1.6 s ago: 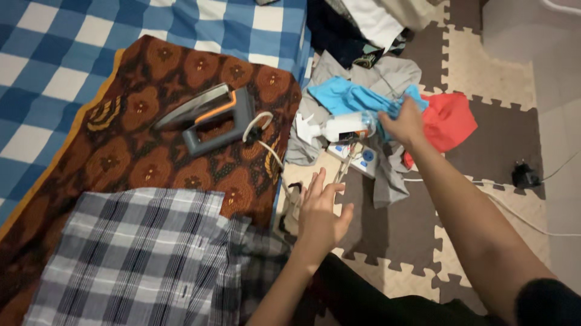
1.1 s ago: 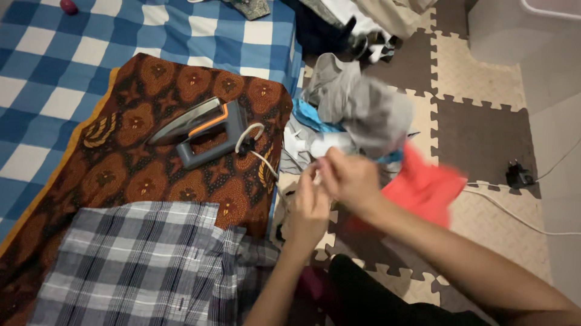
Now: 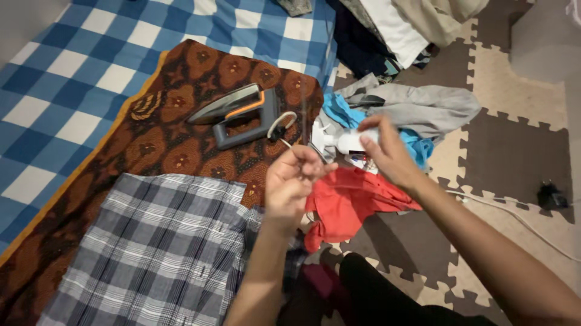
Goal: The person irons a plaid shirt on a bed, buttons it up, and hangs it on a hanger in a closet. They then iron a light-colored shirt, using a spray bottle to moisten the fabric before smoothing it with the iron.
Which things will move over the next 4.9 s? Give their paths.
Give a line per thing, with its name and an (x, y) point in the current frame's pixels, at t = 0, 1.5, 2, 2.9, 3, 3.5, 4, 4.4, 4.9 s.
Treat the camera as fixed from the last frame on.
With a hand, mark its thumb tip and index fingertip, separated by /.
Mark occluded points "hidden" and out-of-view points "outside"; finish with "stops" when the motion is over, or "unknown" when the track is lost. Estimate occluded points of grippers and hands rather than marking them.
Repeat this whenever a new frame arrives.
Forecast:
grey plaid shirt: (154, 258) outside outside outside outside outside stops
grey and orange iron: (240, 116) (240, 116) (240, 116) (240, 116) (240, 116) (240, 116) (225, 105) (175, 78) (182, 95)
thin wire hanger: (304, 127) (103, 290) (60, 303) stops
left hand: (306, 188)/(315, 160) outside outside outside outside outside (195, 232)/(185, 214) (196, 196)/(186, 182) (204, 185)/(193, 173)
right hand: (363, 139)/(364, 126) outside outside outside outside (194, 205)/(190, 187) (228, 134)/(222, 120) (190, 98)/(190, 79) (194, 121)/(195, 103)

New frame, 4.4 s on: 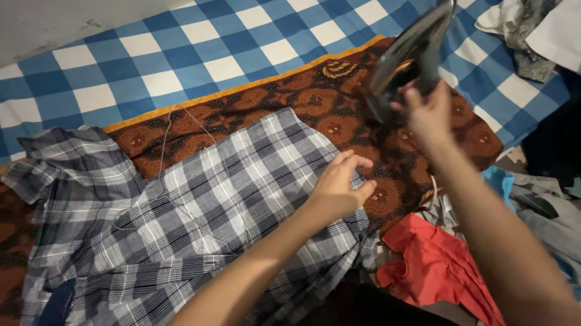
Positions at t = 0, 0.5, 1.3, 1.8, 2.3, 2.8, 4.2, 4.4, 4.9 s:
grey and orange iron: (409, 65) (399, 83) (392, 80) (398, 73) (484, 162) (544, 244) (462, 249) (458, 253) (455, 269)
left hand: (373, 184)/(368, 165) (376, 178)/(369, 159) (376, 183)/(369, 164) (368, 188)/(362, 168) (386, 185)/(386, 171) (433, 288)/(417, 248) (444, 224)/(450, 225) (438, 230)/(443, 233) (430, 233)/(435, 234)
right hand: (408, 91)/(422, 74) (389, 112)/(402, 97) (382, 109)/(417, 94) (387, 87)/(393, 85) (538, 136)/(507, 174) outside/(553, 269) (465, 265)/(457, 257) (460, 269)/(450, 259) (452, 292)/(451, 285)

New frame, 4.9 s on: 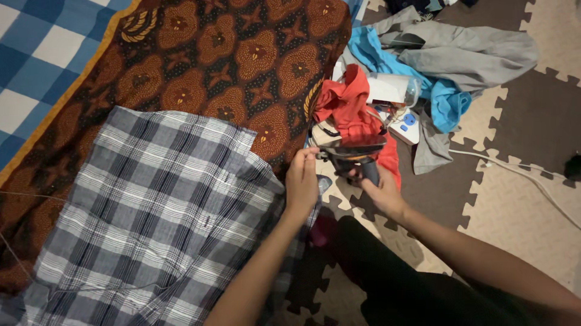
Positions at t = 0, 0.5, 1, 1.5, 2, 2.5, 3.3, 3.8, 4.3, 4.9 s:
grey plaid shirt: (159, 234) (159, 234) (159, 234) (159, 234) (159, 234) outside outside outside outside outside
thin wire hanger: (50, 254) (50, 254) (50, 254) hidden hidden hidden outside outside outside outside
left hand: (309, 154)/(315, 150) (309, 161)/(315, 172) (326, 189)/(334, 198) (209, 235)/(179, 205) outside outside outside outside outside outside
right hand: (362, 180)/(359, 174) (370, 181)/(366, 165) (382, 154)/(381, 144) (240, 180)/(214, 142) outside outside outside outside outside outside

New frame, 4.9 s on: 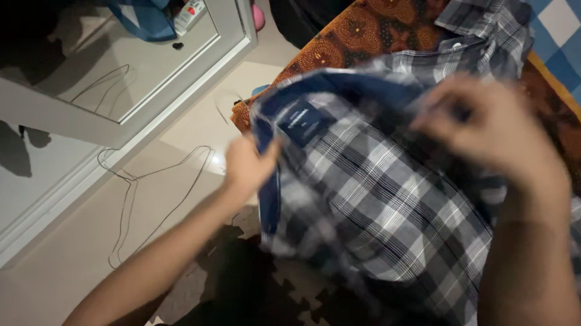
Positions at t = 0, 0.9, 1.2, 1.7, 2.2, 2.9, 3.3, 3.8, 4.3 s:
grey plaid shirt: (409, 190) (437, 191) (437, 194) (427, 190) (430, 197) stops
thin wire hanger: (268, 122) (282, 117) stops
left hand: (283, 143)/(266, 150) (281, 158)/(270, 189) (299, 125)/(318, 141) (350, 160)/(348, 151) (366, 150)/(369, 138) (376, 143)/(368, 139) (377, 156)/(373, 151) stops
right hand: (429, 126)/(429, 114) (341, 250)/(340, 251) (456, 304)/(440, 283) (396, 184)/(402, 182) (394, 142)/(389, 140) (394, 146)/(399, 136) (410, 129)/(409, 128) (395, 147)/(399, 147) (385, 149)/(383, 151)

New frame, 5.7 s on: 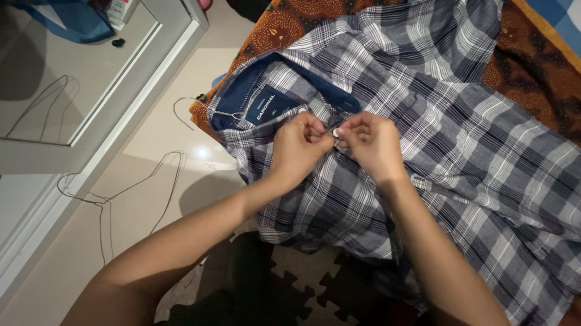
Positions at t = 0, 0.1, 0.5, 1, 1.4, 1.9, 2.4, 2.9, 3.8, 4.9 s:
grey plaid shirt: (404, 168) (407, 167) (415, 165) (441, 172) (447, 175) (435, 173) (430, 174) (428, 172) (430, 167) (436, 169)
left hand: (330, 137)/(323, 133) (332, 139)/(328, 133) (352, 185)/(356, 169) (385, 165)/(379, 160) (402, 155)/(393, 155) (401, 151)/(393, 151) (403, 154)/(395, 151) (394, 149)/(386, 148) (441, 188)/(434, 180) (497, 221)/(486, 224)
right hand: (338, 130)/(341, 130) (346, 128)/(353, 125) (407, 181)/(406, 171) (403, 160)/(404, 151) (408, 157)/(409, 151) (409, 155)/(406, 150) (405, 154)/(402, 152) (403, 152)/(403, 152) (497, 280)/(513, 276) (510, 225)/(509, 220)

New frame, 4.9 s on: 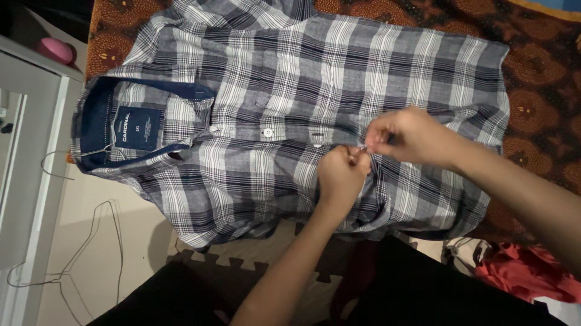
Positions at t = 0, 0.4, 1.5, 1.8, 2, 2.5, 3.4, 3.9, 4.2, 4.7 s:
grey plaid shirt: (295, 131) (296, 132) (302, 134) (295, 131) (294, 131) (293, 129) (310, 124) (316, 124) (313, 123) (311, 120)
left hand: (364, 152)/(360, 158) (363, 150)/(362, 154) (371, 150)/(367, 169) (361, 151)/(360, 169) (361, 153)/(358, 168) (374, 152)/(367, 149) (472, 206)/(464, 199) (484, 193)/(474, 191) (475, 192)/(469, 189) (478, 190)/(471, 186)
right hand: (373, 151)/(371, 146) (372, 146)/(369, 144) (373, 158)/(376, 153) (366, 156)/(373, 151) (375, 144)/(380, 142) (381, 229)/(394, 206) (483, 162)/(483, 138) (494, 180)/(495, 173) (490, 189)/(488, 181) (492, 196)/(486, 192)

